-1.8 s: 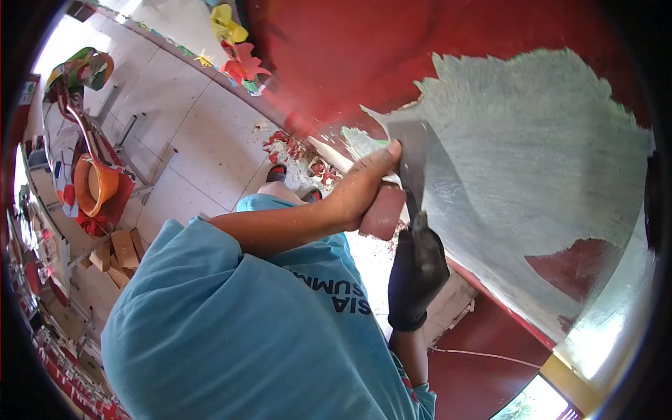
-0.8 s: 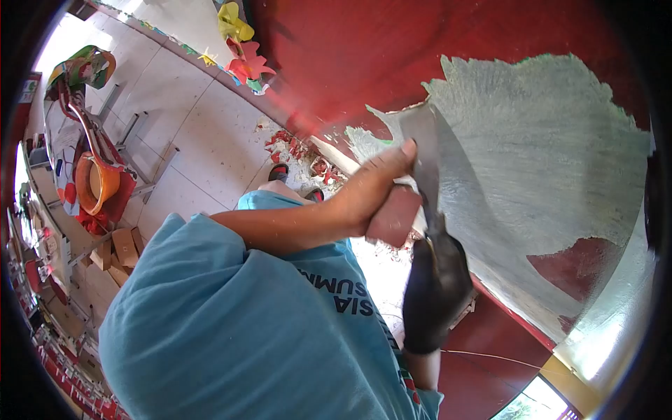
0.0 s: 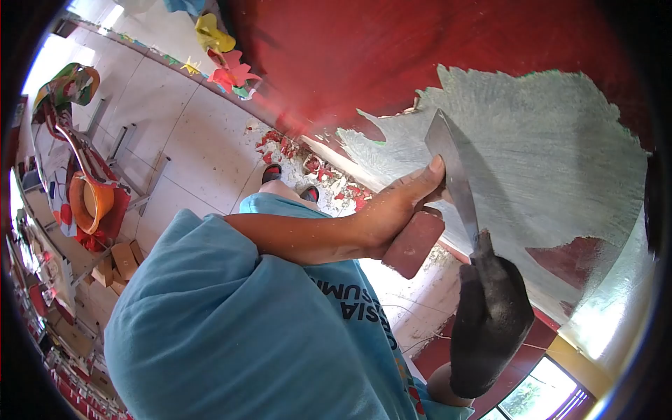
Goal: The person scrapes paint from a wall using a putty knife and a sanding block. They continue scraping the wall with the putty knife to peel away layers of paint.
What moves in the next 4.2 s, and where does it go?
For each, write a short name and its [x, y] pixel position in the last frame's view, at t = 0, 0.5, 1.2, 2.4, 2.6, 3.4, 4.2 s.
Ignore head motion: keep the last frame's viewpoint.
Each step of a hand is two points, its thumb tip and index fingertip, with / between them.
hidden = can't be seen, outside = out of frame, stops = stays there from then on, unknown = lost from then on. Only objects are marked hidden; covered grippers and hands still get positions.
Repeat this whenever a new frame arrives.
metal putty knife: [460, 191] [432, 178] [417, 177] [397, 175] [391, 169] [399, 174] [420, 190]
reddish-brown sanding block: [413, 243] [392, 218] [383, 209] [369, 203] [360, 195] [369, 202] [385, 217]
left hand: [432, 148]/[455, 192] [410, 137]/[434, 165] [395, 134]/[415, 155] [380, 141]/[389, 160] [375, 135]/[376, 153] [382, 144]/[389, 160] [398, 146]/[409, 161]
right hand: [460, 271]/[478, 231] [437, 245]/[450, 215] [417, 230]/[431, 207] [390, 218]/[397, 206] [380, 210]/[389, 197] [385, 221]/[396, 206] [407, 238]/[417, 229]

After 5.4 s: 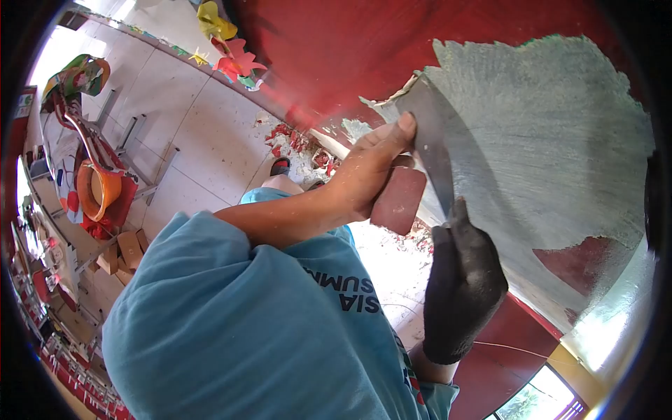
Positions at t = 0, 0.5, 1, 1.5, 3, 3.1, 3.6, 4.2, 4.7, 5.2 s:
metal putty knife: [439, 168] [450, 183] [439, 167] [444, 176] [407, 162] [405, 163] [400, 173] [392, 144] [369, 150] [361, 200]
reddish-brown sanding block: [398, 199] [407, 219] [395, 205] [397, 211] [380, 194] [377, 191] [371, 204] [356, 176] [325, 162] [319, 233]
left hand: [410, 114]/[434, 144] [421, 128]/[444, 160] [405, 117]/[437, 146] [416, 117]/[438, 154] [386, 121]/[406, 147] [382, 119]/[404, 144] [387, 140]/[391, 162] [383, 119]/[385, 131] [314, 73]/[345, 93] [359, 215]/[370, 204]
right hand: [438, 236]/[459, 204] [447, 254]/[464, 220] [442, 246]/[460, 203] [431, 248]/[455, 213] [408, 218]/[419, 202] [404, 216]/[414, 200] [391, 210]/[400, 195] [379, 181]/[387, 166] [368, 202]/[392, 164] [365, 242]/[349, 224]

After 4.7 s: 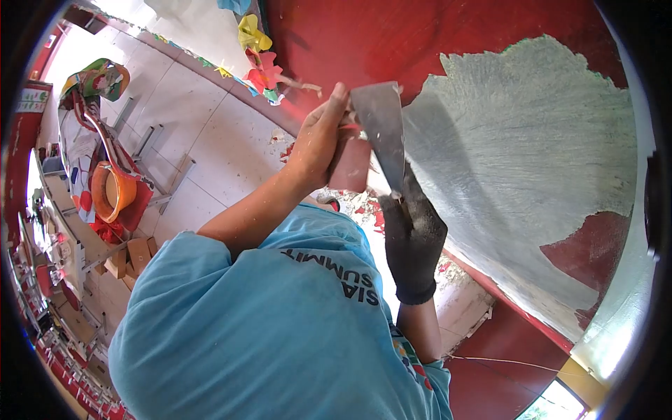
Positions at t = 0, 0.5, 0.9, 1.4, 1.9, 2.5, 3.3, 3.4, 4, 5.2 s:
metal putty knife: [390, 152] [381, 200] [389, 198] [389, 196] [471, 186] [468, 176] [462, 163] [458, 160] [461, 159] [452, 157]
reddish-brown sanding block: [350, 164] [340, 233] [345, 233] [340, 227] [401, 220] [411, 211] [406, 198] stops
left hand: [342, 84]/[368, 104] [378, 216]/[388, 207] [382, 205]/[391, 205] [374, 185]/[386, 185] [443, 141]/[455, 163] [435, 129]/[446, 158] [432, 128]/[449, 154] [432, 126]/[449, 153] [432, 123]/[447, 151] [426, 126]/[439, 151]
right hand: [388, 198]/[409, 165] [386, 237]/[369, 224] [387, 235]/[377, 211] [389, 247]/[384, 220] [473, 273]/[496, 218] [467, 254]/[480, 211] [469, 244]/[483, 201] [462, 246]/[477, 198] [464, 245]/[478, 198] [456, 234]/[477, 179]

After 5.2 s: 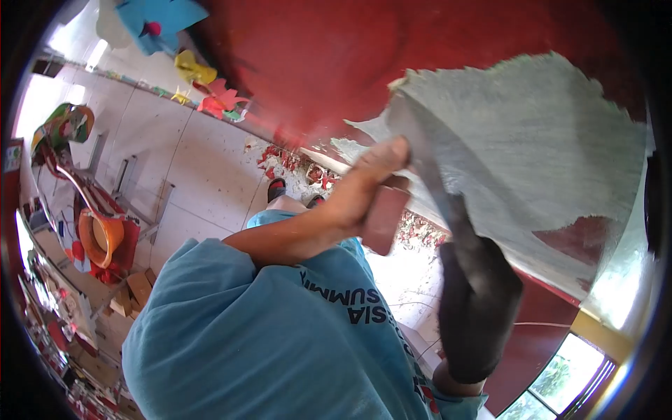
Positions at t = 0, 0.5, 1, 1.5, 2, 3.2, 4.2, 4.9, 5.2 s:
metal putty knife: [428, 173] [413, 177] [428, 173] [425, 169] [387, 182] [413, 209] [315, 242] [315, 260] [326, 274]
reddish-brown sanding block: [385, 219] [371, 215] [384, 216] [379, 204] [303, 188] [276, 198] [162, 219] [230, 220] [240, 247]
left hand: [396, 139]/[414, 162] [382, 125]/[397, 155] [389, 134]/[407, 152] [381, 115]/[397, 134] [298, 130]/[306, 136] [286, 148]/[278, 165] [162, 200]/[165, 210] [233, 215]/[237, 202] [238, 241]/[241, 230]
right hand: [440, 255]/[457, 200] [419, 262]/[431, 218] [438, 260]/[453, 216] [433, 236]/[449, 201] [412, 233]/[415, 200] [420, 249]/[430, 219] [311, 255]/[311, 249] [313, 279]/[314, 268] [324, 290]/[325, 279]

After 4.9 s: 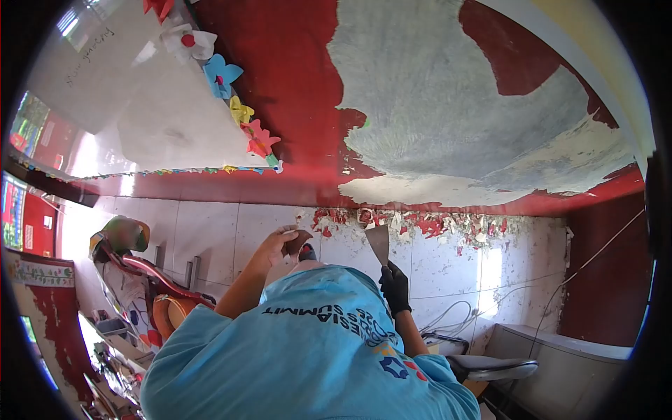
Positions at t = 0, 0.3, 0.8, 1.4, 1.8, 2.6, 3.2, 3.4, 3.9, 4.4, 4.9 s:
metal putty knife: [381, 252] [397, 264] [406, 267] [404, 215] [442, 172] [519, 142] [519, 135] [521, 130] stops
reddish-brown sanding block: [296, 241] [312, 264] [311, 257] [322, 217] [320, 206] [506, 172] [517, 151] [524, 151] stops
left hand: [296, 233]/[298, 227] [308, 257]/[309, 251] [310, 249]/[313, 244] [322, 209]/[329, 205] [337, 181]/[339, 187] [518, 132]/[511, 143] [519, 117]/[514, 133] [521, 115]/[518, 131] [521, 115]/[515, 128] [522, 113]/[516, 128] [526, 113]/[519, 127]
right hand: [386, 268]/[384, 262] [401, 278]/[399, 271] [409, 281]/[404, 276] [403, 237]/[402, 231] [437, 192]/[433, 184] [517, 165]/[520, 149] [512, 162]/[518, 147] [516, 160]/[519, 141] [516, 159]/[525, 139] [515, 159]/[521, 140] [513, 162]/[515, 146]

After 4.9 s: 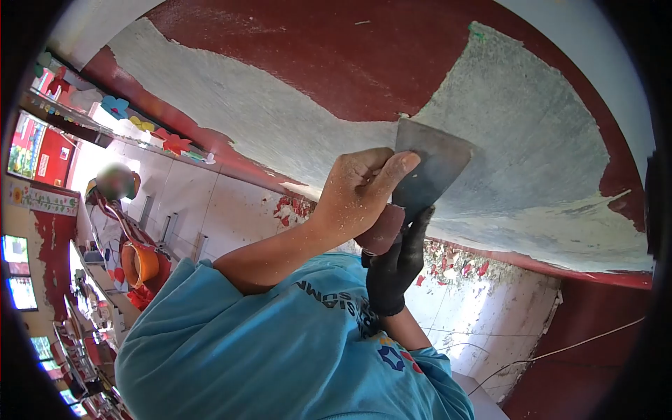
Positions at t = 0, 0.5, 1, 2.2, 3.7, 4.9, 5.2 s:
metal putty knife: [422, 184] [422, 182] [428, 179] [434, 182] [453, 170] [457, 171] [458, 169]
reddish-brown sanding block: [381, 230] [381, 229] [384, 225] [387, 230] [405, 221] stops
left hand: [412, 160]/[405, 181] [414, 159]/[398, 182] [417, 157]/[403, 179] [428, 160]/[415, 176] [450, 135]/[435, 161] [459, 138]/[418, 178] [461, 132]/[418, 174]
right hand: [393, 234]/[419, 206] [397, 227]/[427, 199] [400, 230]/[428, 201] [400, 233]/[422, 205] [410, 230]/[432, 198] [405, 228]/[425, 194] [416, 222]/[446, 186]

